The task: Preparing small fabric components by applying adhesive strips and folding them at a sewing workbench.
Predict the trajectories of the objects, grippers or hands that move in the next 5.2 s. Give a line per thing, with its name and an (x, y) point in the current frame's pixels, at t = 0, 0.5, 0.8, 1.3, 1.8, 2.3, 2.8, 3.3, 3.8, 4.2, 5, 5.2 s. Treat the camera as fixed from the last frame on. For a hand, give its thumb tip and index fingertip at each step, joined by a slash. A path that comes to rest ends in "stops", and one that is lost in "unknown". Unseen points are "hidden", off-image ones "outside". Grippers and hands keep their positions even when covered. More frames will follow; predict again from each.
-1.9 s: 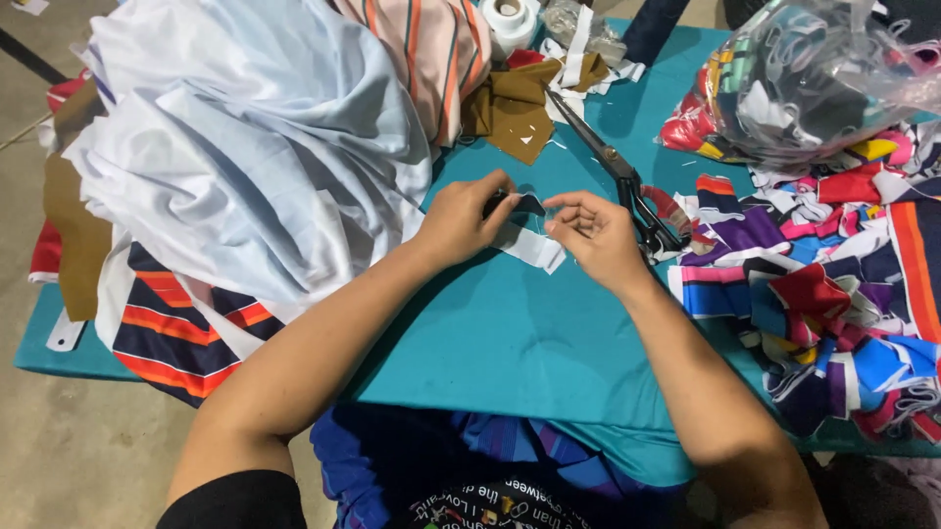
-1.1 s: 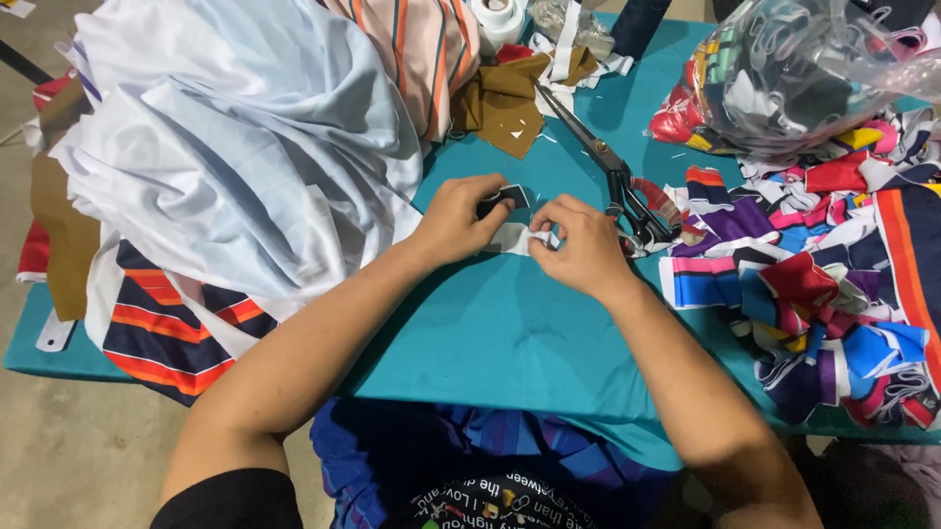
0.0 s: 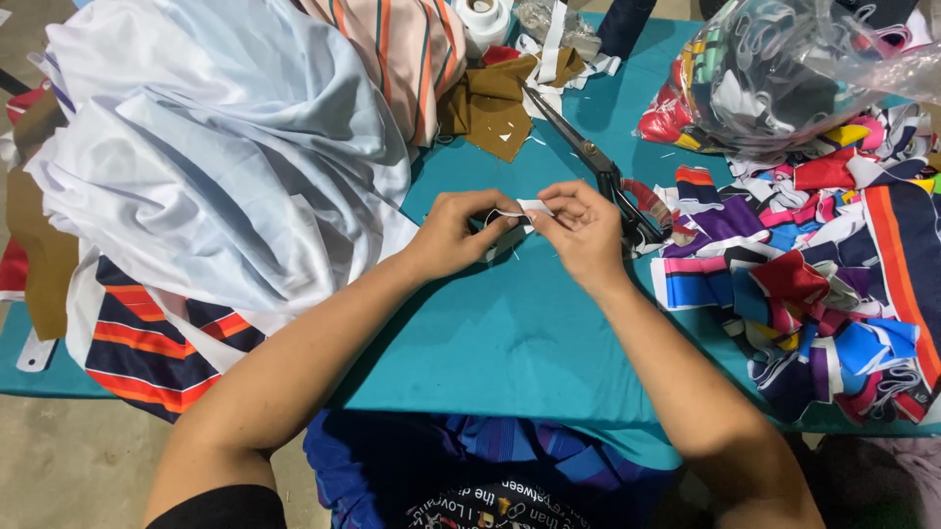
black fabric strip with white edges: (518, 216) (511, 220) (531, 198) (546, 258) (552, 211) (546, 211) (546, 217) (545, 218) (550, 219) (508, 250) stops
left hand: (511, 218)/(519, 217) (514, 226)/(516, 199) (513, 209)/(514, 217) (519, 261)/(505, 269) (508, 250)/(500, 272) (474, 248)/(484, 250) (476, 259)/(484, 245) (481, 259)/(489, 236) (486, 271)/(488, 244) (487, 247)/(478, 238) (486, 268)/(487, 259) (480, 276)/(492, 268)
right hand: (529, 214)/(539, 193) (518, 219)/(521, 204) (579, 178)/(577, 170) (606, 255)/(597, 249) (639, 158)/(626, 148) (633, 167)/(633, 156) (629, 168)/(624, 161) (633, 166)/(629, 153) (627, 157)/(624, 148) (527, 214)/(520, 213) (546, 207)/(546, 205) (548, 213)/(548, 209)

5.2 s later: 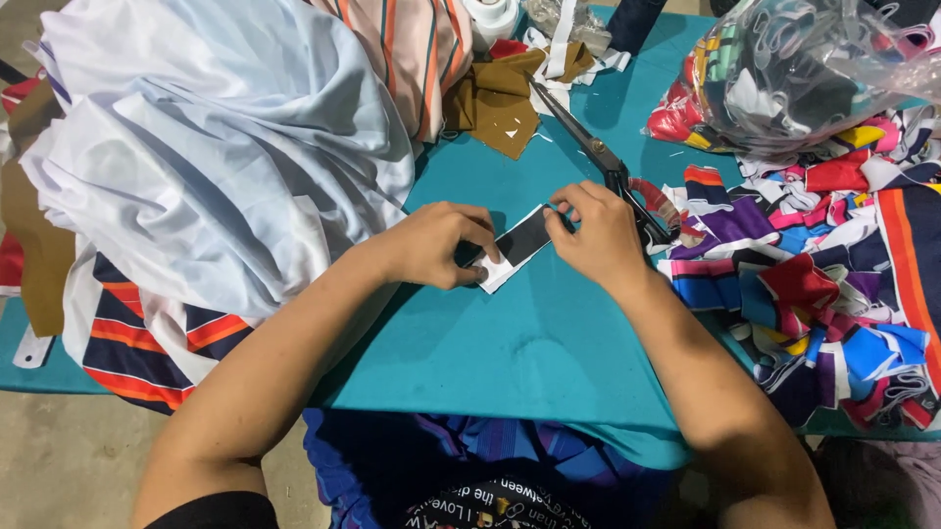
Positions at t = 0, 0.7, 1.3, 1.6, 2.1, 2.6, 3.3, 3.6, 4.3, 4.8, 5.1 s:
black fabric strip with white edges: (518, 245) (514, 247) (521, 209) (517, 204) (519, 207) (531, 218) (495, 228) (507, 231) (514, 233) stops
left hand: (484, 273)/(497, 264) (496, 254)/(490, 251) (494, 220)/(494, 220) (478, 206)/(480, 207) (473, 214)/(474, 208) (494, 242)/(500, 221) (500, 227)/(499, 226) (496, 238)/(506, 226) (499, 236)/(496, 229) (507, 236)/(503, 229) (506, 237)/(505, 235)
right hand: (553, 209)/(553, 205) (545, 213)/(546, 214) (561, 198)/(561, 191) (561, 194)/(555, 191) (565, 202)/(560, 200) (578, 199)/(572, 193) (522, 227)/(507, 222) (526, 236)/(514, 194) (527, 238)/(523, 231) (527, 236)/(519, 229) (520, 241)/(510, 236)

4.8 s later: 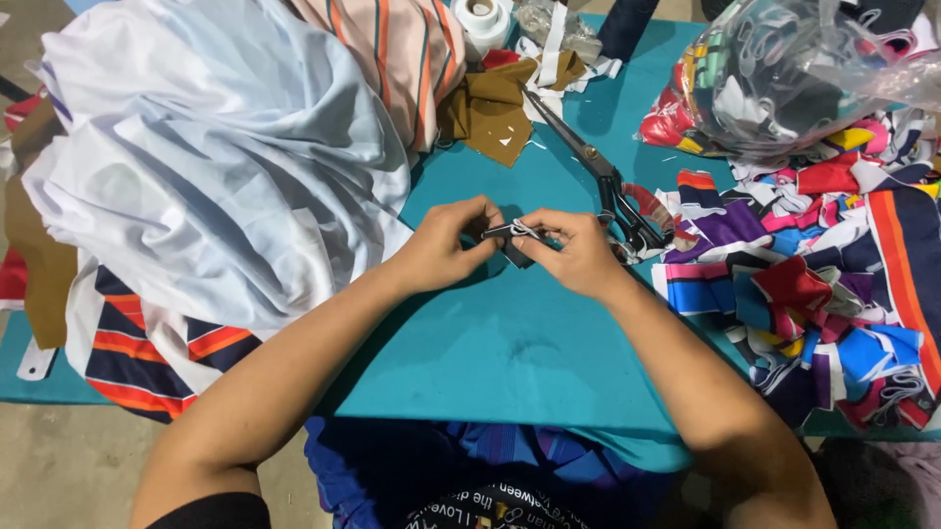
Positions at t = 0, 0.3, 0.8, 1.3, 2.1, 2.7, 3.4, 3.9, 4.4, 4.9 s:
red fabric scrap: (793, 287) (793, 287) (793, 287) (793, 287) (793, 287) (793, 287) (793, 287) (793, 287) (793, 287) (805, 305)
left hand: (501, 243)/(497, 236) (500, 244)/(499, 242) (495, 240)/(501, 236) (492, 231)/(505, 235) (501, 246)/(502, 238) (503, 254)/(506, 231) (507, 247)/(508, 227) (511, 245)/(509, 249) (676, 271)/(676, 265) (787, 298)/(796, 298)
right hand: (521, 242)/(514, 236) (515, 248)/(504, 242) (520, 245)/(504, 226) (528, 243)/(512, 234) (517, 249)/(515, 235) (518, 252)/(511, 232) outside outside (816, 346)/(814, 331) (840, 326)/(836, 339)

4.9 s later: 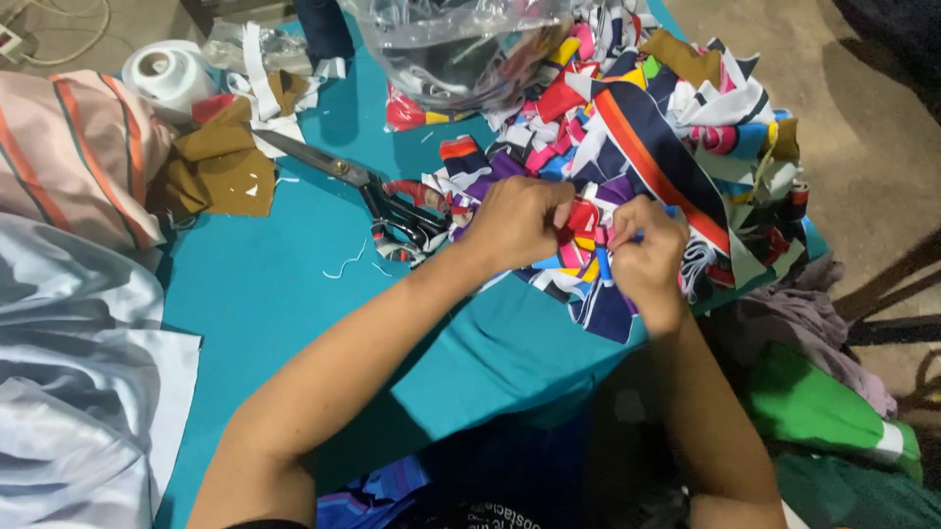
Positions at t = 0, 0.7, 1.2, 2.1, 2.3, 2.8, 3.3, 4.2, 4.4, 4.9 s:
navy and orange striped fabric strip: (665, 159) (665, 159) (665, 159) (665, 159) (665, 159) (665, 159) (648, 154) (397, 253) (350, 278) (326, 273)
red fabric scrap: (579, 220) (486, 217) (570, 130) (556, 131) stops
blue and pink striped fabric scrap: (521, 239) (521, 239) (521, 239) (520, 219) (530, 234) stops
left hand: (554, 225)/(556, 223) (456, 220)/(449, 230) (558, 186)/(538, 136) (513, 195)/(513, 205) (528, 186)/(543, 178) (525, 203)/(533, 193) (605, 180)/(636, 134) (160, 275)/(170, 289) (176, 284)/(174, 273) (251, 294)/(238, 296)
right hand: (615, 227)/(612, 242) (610, 229)/(591, 230) (610, 232)/(588, 230) (612, 232)/(592, 230) (610, 230)/(591, 229) (565, 220)/(558, 211) (630, 200)/(661, 165) (584, 211)/(582, 194) (522, 241)/(524, 202) (335, 262)/(306, 239)

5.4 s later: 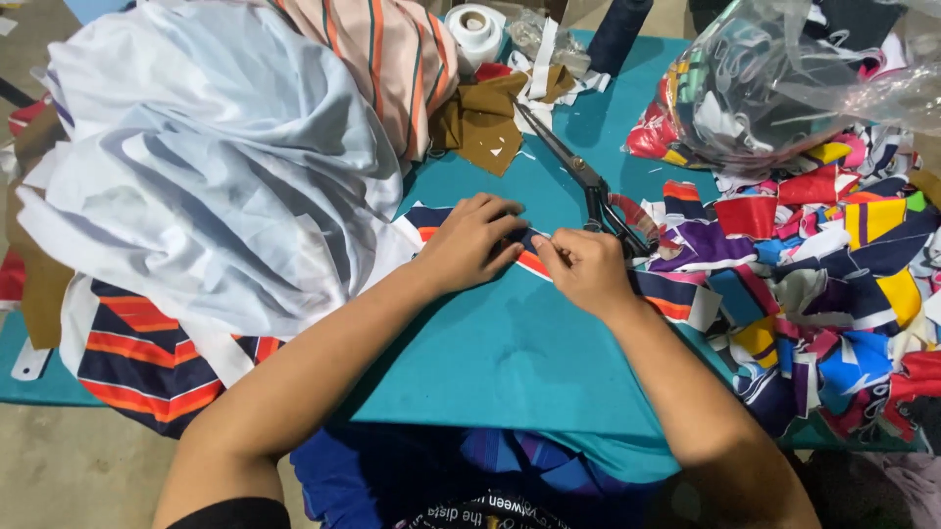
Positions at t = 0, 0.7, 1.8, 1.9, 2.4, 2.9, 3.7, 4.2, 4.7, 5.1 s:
navy and orange striped fabric strip: (532, 253) (527, 244) (519, 253) (518, 256) (513, 263) (524, 263) (474, 277) (496, 277) (544, 291) (549, 278)
left hand: (519, 248)/(519, 231) (509, 245)/(511, 238) (503, 239)/(509, 236) (501, 237)/(506, 237) (490, 221)/(486, 238) (511, 275)/(552, 221) (491, 247)/(524, 224) (501, 255)/(524, 237) (520, 235)/(512, 236) (526, 244)/(530, 229)
right hand: (542, 232)/(570, 267) (536, 235)/(564, 270) (530, 242)/(536, 222) (532, 248)/(532, 219) (528, 249)/(520, 254) (545, 238)/(532, 243) (558, 269)/(551, 238) (573, 238)/(556, 206) (531, 229)/(522, 225) (541, 223)/(531, 221)

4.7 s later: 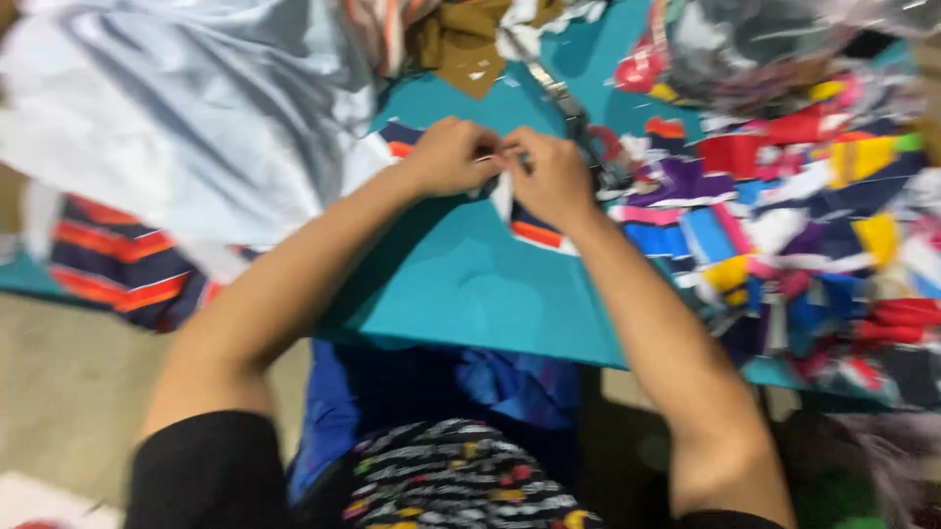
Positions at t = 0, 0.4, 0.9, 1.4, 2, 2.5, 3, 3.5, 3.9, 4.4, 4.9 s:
navy and orange striped fabric strip: (503, 188) (502, 159) (478, 142) (452, 161) (423, 125) (423, 125) (423, 125) (423, 125) (423, 125) (432, 139) (459, 125)
left hand: (502, 162)/(494, 163) (506, 169)/(511, 155) (491, 158)/(511, 147) (566, 5)/outside (434, 291)/(425, 291) (501, 248)/(506, 218) (516, 327)/(533, 252) (553, 332)/(530, 302) (465, 149)/(482, 123) (466, 159)/(475, 150) (487, 156)/(482, 152)
right hand: (511, 154)/(502, 148) (520, 145)/(511, 143) (512, 173)/(514, 128) (501, 202)/(492, 177) (632, 439)/(629, 403) (545, 232)/(566, 171) (458, 233)/(466, 186) (532, 229)/(515, 165) (567, 217)/(548, 174) (564, 148)/(526, 107) (485, 168)/(493, 150)

